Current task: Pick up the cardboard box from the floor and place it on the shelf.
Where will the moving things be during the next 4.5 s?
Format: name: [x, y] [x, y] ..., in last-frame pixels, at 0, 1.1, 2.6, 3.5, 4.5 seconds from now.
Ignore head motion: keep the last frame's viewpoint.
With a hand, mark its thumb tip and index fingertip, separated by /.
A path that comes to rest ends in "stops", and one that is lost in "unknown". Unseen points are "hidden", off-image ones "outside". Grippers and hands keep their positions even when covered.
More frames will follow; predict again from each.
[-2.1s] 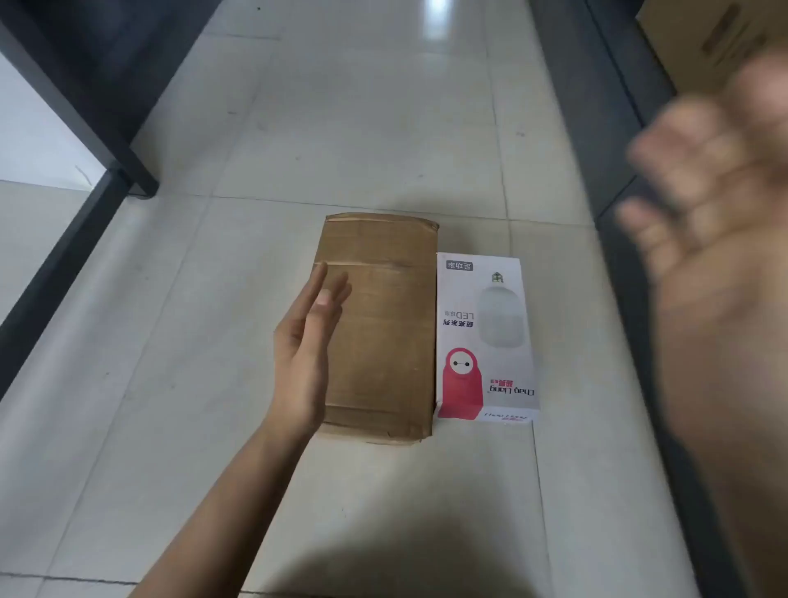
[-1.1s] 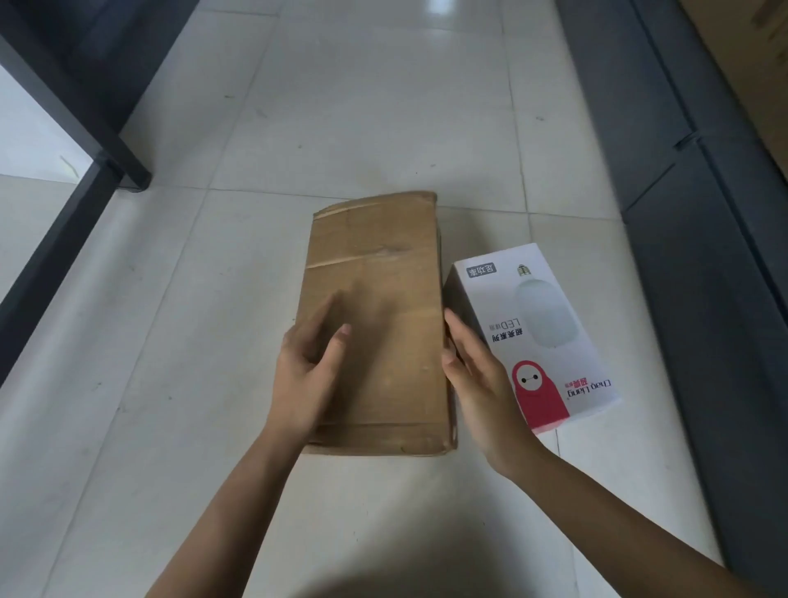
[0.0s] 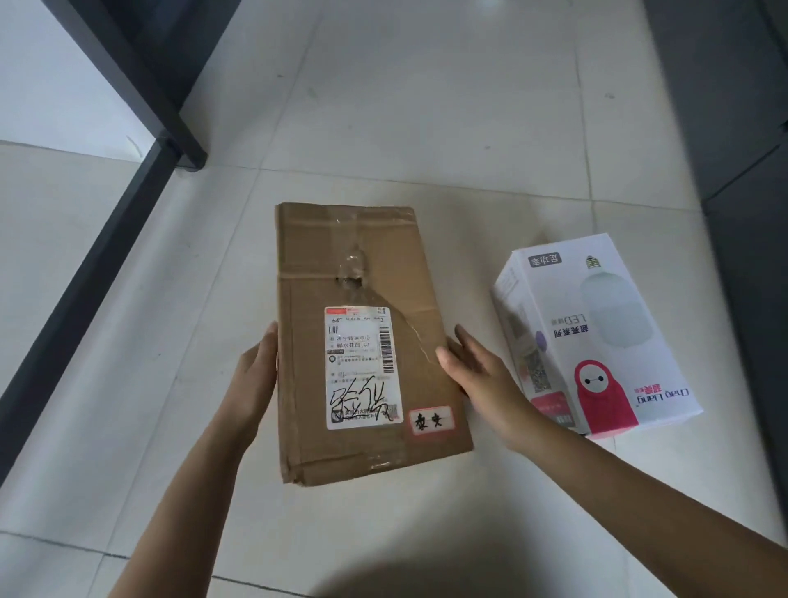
brown cardboard box: [366, 342] [428, 186] hidden hidden hidden
left hand: [280, 320]/[321, 328] [336, 164]/[360, 158] unknown
right hand: [434, 353]/[445, 326] [540, 199]/[534, 177] unknown

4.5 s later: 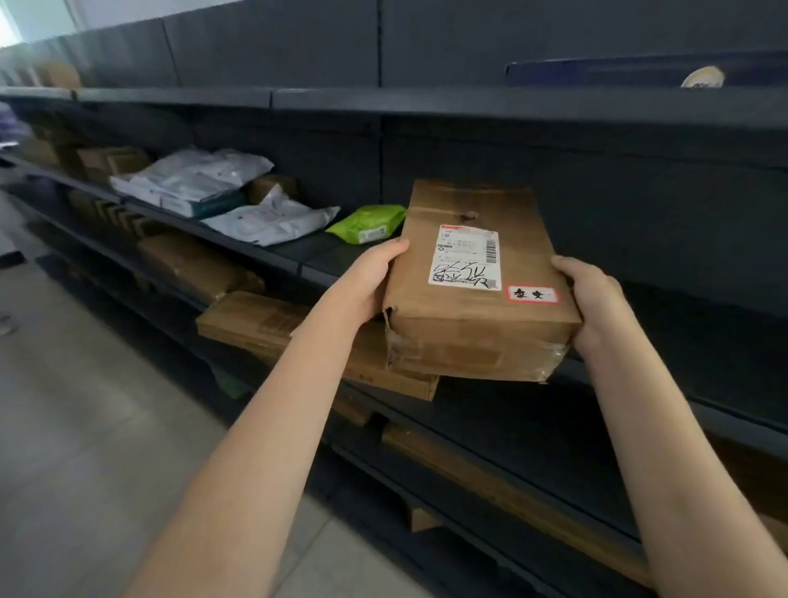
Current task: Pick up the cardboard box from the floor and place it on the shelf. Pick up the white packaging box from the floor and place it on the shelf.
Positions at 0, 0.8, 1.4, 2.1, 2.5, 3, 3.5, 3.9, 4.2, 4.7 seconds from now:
brown cardboard box: [477, 277] [463, 248] [462, 260] [462, 260] hidden hidden hidden hidden hidden hidden
left hand: [407, 245]/[426, 250] [423, 216]/[435, 224] [390, 193]/[401, 190] [673, 517]/[710, 480] unknown
right hand: [546, 256]/[548, 267] [504, 239]/[497, 238] [499, 225]/[517, 230] outside unknown

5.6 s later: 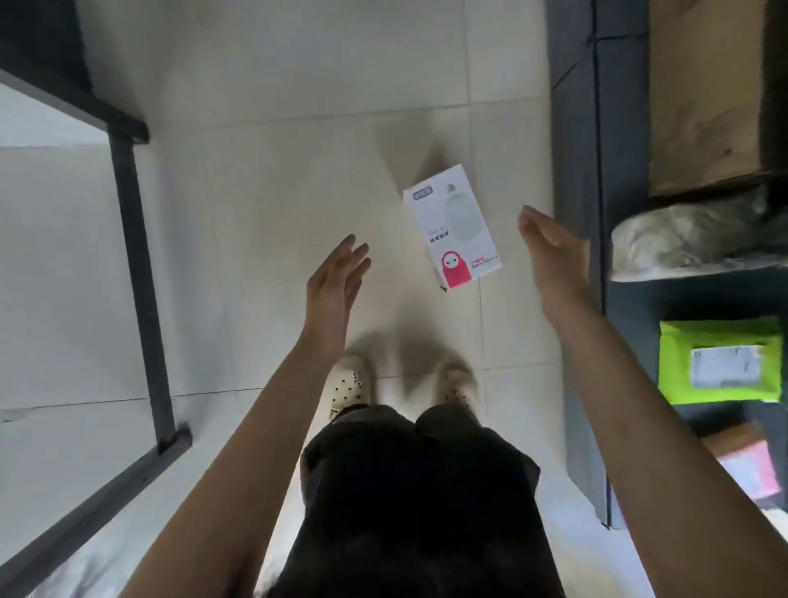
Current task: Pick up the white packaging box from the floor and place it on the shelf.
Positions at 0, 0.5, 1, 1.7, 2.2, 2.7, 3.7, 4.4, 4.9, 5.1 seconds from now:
white LED bulb box: [452, 228] [458, 227] [442, 217] [421, 236] [423, 236] [420, 197] hidden hidden hidden hidden
left hand: [349, 256]/[358, 238] [417, 213]/[422, 211] [383, 217]/[392, 199] [387, 253]/[376, 238] [386, 223]/[382, 225] [386, 211]/[401, 205] unknown
right hand: [522, 223]/[529, 228] [462, 187]/[464, 183] [502, 196]/[467, 199] [445, 266]/[443, 249] [457, 241]/[455, 224] [450, 221]/[450, 201] unknown

